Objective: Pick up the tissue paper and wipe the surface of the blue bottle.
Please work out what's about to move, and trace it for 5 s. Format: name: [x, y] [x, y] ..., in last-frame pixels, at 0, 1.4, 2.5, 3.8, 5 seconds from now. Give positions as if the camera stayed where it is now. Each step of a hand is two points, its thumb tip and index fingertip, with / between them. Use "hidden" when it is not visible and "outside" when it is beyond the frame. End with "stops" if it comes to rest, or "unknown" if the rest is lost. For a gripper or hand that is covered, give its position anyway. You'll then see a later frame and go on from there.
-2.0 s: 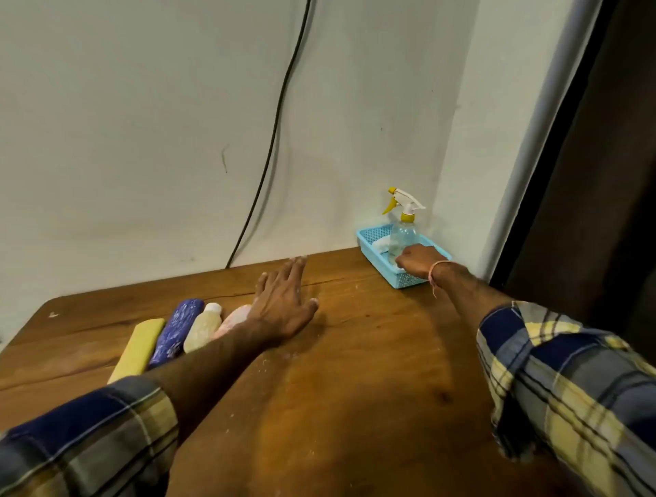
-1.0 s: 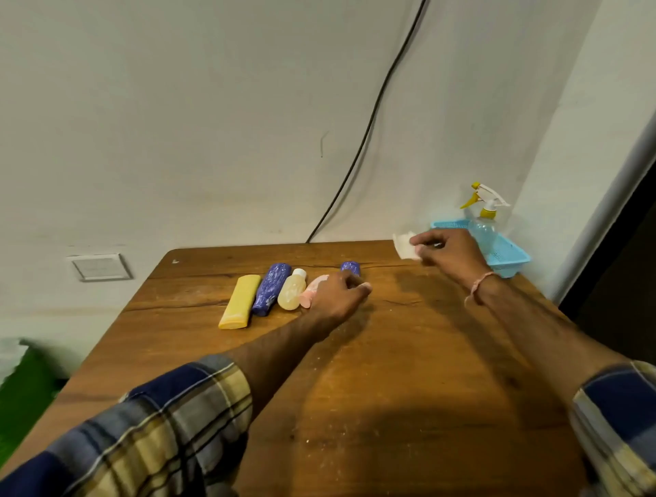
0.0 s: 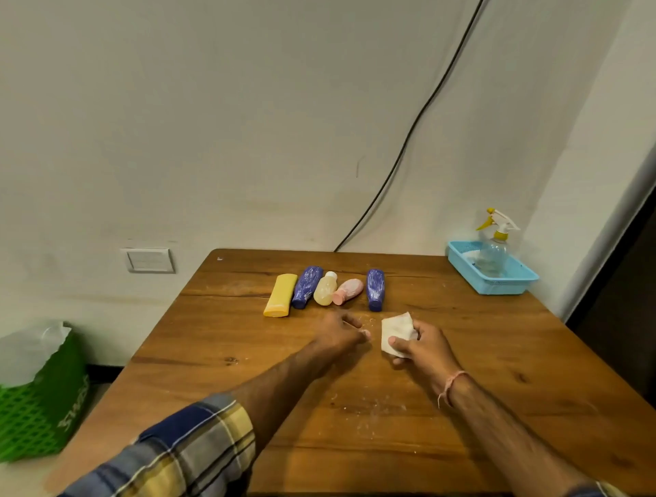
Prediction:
white tissue: [397, 333] [399, 348] [338, 359] [346, 353] [348, 344]
blue bottle with tapered neck: [376, 289] [339, 350] [328, 332] [332, 333] [323, 351]
left hand: [369, 333]/[361, 326] [316, 323]/[323, 312] [326, 303]/[329, 298] [324, 305]/[330, 299] [337, 315]/[346, 309]
right hand: [390, 342]/[396, 324] [394, 349]/[399, 346] [346, 353]/[341, 352] [353, 349]/[338, 343] [352, 335]/[344, 327]

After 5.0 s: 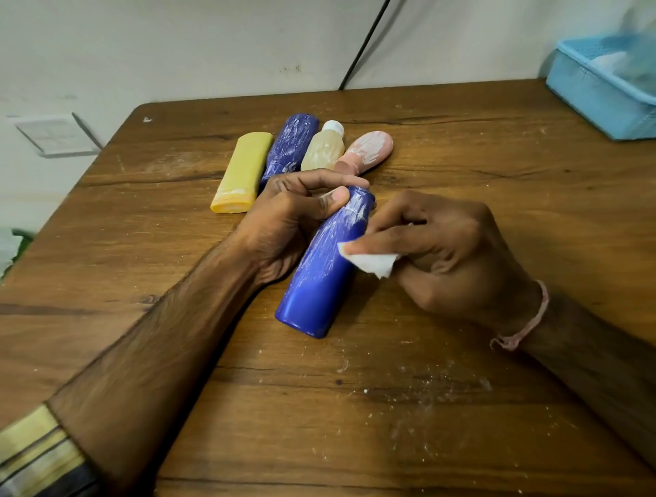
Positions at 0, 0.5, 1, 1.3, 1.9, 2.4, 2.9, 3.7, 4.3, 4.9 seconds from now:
white tissue: [371, 261] [373, 244] [373, 228] [362, 249] [347, 269] [360, 281] [365, 263] [359, 250] [358, 254] [322, 347]
blue bottle with tapered neck: [326, 264] [330, 269] [334, 277] [330, 282] [329, 295] [326, 277] [329, 275] [332, 277] [333, 280] [337, 252]
left hand: [346, 203]/[365, 190] [350, 206]/[365, 192] [352, 212]/[367, 198] [352, 210]/[367, 199] [355, 212]/[367, 201] [350, 209]/[363, 201] [351, 207]/[361, 201] [354, 209]/[361, 205] stops
right hand: [378, 242]/[360, 229] [381, 235]/[369, 217] [385, 227]/[362, 202] [384, 235]/[352, 214] [381, 249]/[338, 228] [378, 263]/[352, 251] [371, 269]/[347, 261] [366, 251]/[344, 230] [368, 254]/[336, 234] [355, 305]/[312, 298]

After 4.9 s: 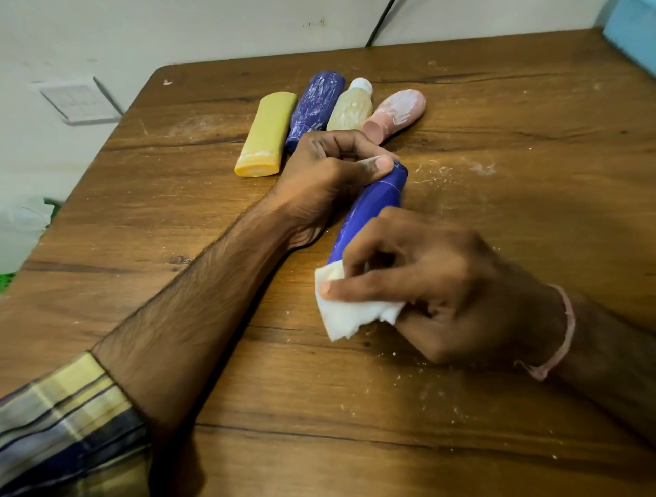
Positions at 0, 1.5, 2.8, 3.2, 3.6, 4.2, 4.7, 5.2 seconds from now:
white tissue: [351, 309] [417, 186] [439, 179] [435, 194] [442, 176] [448, 184] [469, 188] [428, 191]
blue bottle with tapered neck: [365, 217] [443, 258] [469, 236] [465, 228] [467, 229] [451, 217] [438, 189] [488, 171]
left hand: [386, 172]/[389, 170] [390, 191]/[406, 139] [401, 184]/[408, 163] [410, 169]/[411, 161] [395, 203]/[412, 166] [400, 204]/[409, 177] [407, 208]/[396, 175] [409, 189]/[401, 174]
right hand: [385, 269]/[342, 260] [434, 180]/[405, 155] [461, 165]/[422, 149] [462, 168]/[420, 156] [465, 164]/[425, 147] [457, 176]/[427, 157] [504, 202]/[483, 160] [475, 207]/[444, 160]

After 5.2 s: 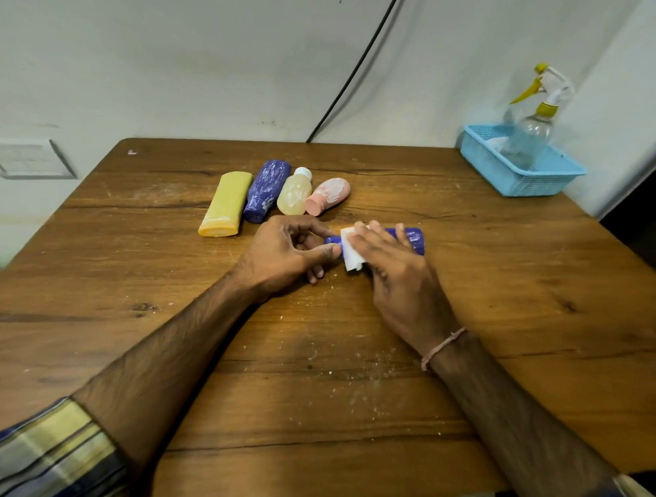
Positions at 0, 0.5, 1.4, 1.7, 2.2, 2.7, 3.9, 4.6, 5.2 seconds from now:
white tissue: [353, 251] [379, 243] [398, 237] [340, 254] [373, 239] [375, 241] [403, 222] [374, 229] [378, 210]
blue bottle with tapered neck: [390, 239] [363, 245] [373, 243] [392, 239] [359, 243] [360, 243] [374, 237] [362, 235] [341, 215]
left hand: [339, 250]/[334, 238] [345, 261]/[338, 242] [346, 259]/[336, 241] [343, 264]/[336, 250] [345, 256]/[338, 251] [341, 253]/[336, 249] [340, 243]/[332, 259] [338, 239]/[333, 251] [339, 221]/[325, 190]
right hand: [384, 263]/[362, 230] [404, 257]/[386, 225] [416, 253]/[402, 220] [374, 270]/[344, 234] [394, 258]/[376, 221] [402, 258]/[380, 222] [424, 243]/[416, 204] [395, 251]/[378, 216] [393, 205]/[376, 174]

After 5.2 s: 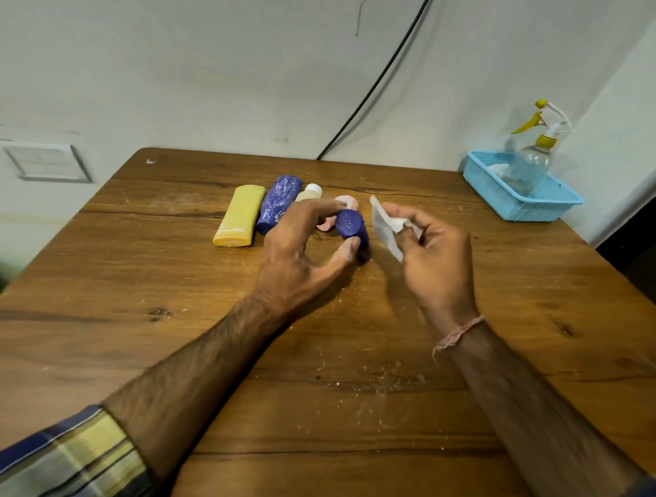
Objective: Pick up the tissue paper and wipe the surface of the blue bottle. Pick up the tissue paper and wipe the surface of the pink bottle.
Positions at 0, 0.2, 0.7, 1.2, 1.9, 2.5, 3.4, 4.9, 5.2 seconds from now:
white tissue: [388, 229] [337, 226] [383, 232] [384, 233] [359, 241] [357, 254] [440, 237] [433, 241] [429, 240]
blue bottle with tapered neck: [354, 232] [358, 251] [353, 234] [361, 241] [348, 246] [365, 239] [394, 204] [419, 198] [419, 198]
left hand: [352, 238]/[339, 207] [349, 235]/[332, 213] [340, 229]/[326, 201] [338, 260]/[335, 229] [334, 265]/[336, 239] [339, 254]/[326, 244] [403, 169]/[387, 168] [362, 205]/[340, 188] [336, 229]/[318, 214]
right hand: [403, 225]/[388, 195] [369, 232]/[343, 198] [401, 234]/[382, 209] [400, 250]/[390, 216] [384, 258]/[366, 222] [385, 265]/[364, 233] [448, 231]/[449, 223] [448, 234]/[446, 227] [446, 234]/[444, 227]

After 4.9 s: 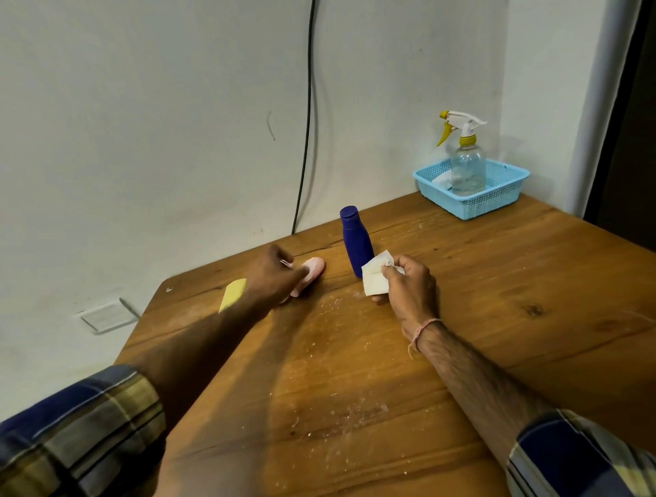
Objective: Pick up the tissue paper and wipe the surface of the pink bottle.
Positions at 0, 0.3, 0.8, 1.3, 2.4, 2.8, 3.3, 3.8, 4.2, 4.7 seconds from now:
white tissue: [377, 274] [376, 274] [365, 281] [353, 296] [289, 332] [304, 321] [292, 334] [291, 338] stops
pink bottle: [310, 273] [310, 273] [314, 313] [311, 319] [287, 331] [294, 329] [289, 339] [301, 320] [310, 306] [309, 307]
left hand: [312, 266]/[292, 259] [304, 291]/[287, 285] [299, 333]/[286, 318] [295, 341]/[280, 324] [294, 338]/[281, 338] [295, 338]/[279, 337] [299, 344]/[279, 335] [298, 348]/[278, 336] [298, 345]/[276, 337] [294, 340]/[277, 338]
right hand: [387, 264]/[383, 258] [385, 264]/[385, 257] [372, 270]/[368, 265] [357, 288]/[352, 276] [298, 339]/[287, 327] [318, 321]/[303, 311] [308, 333]/[290, 325] [308, 332]/[286, 326] [298, 341]/[279, 333] [309, 326]/[289, 319]

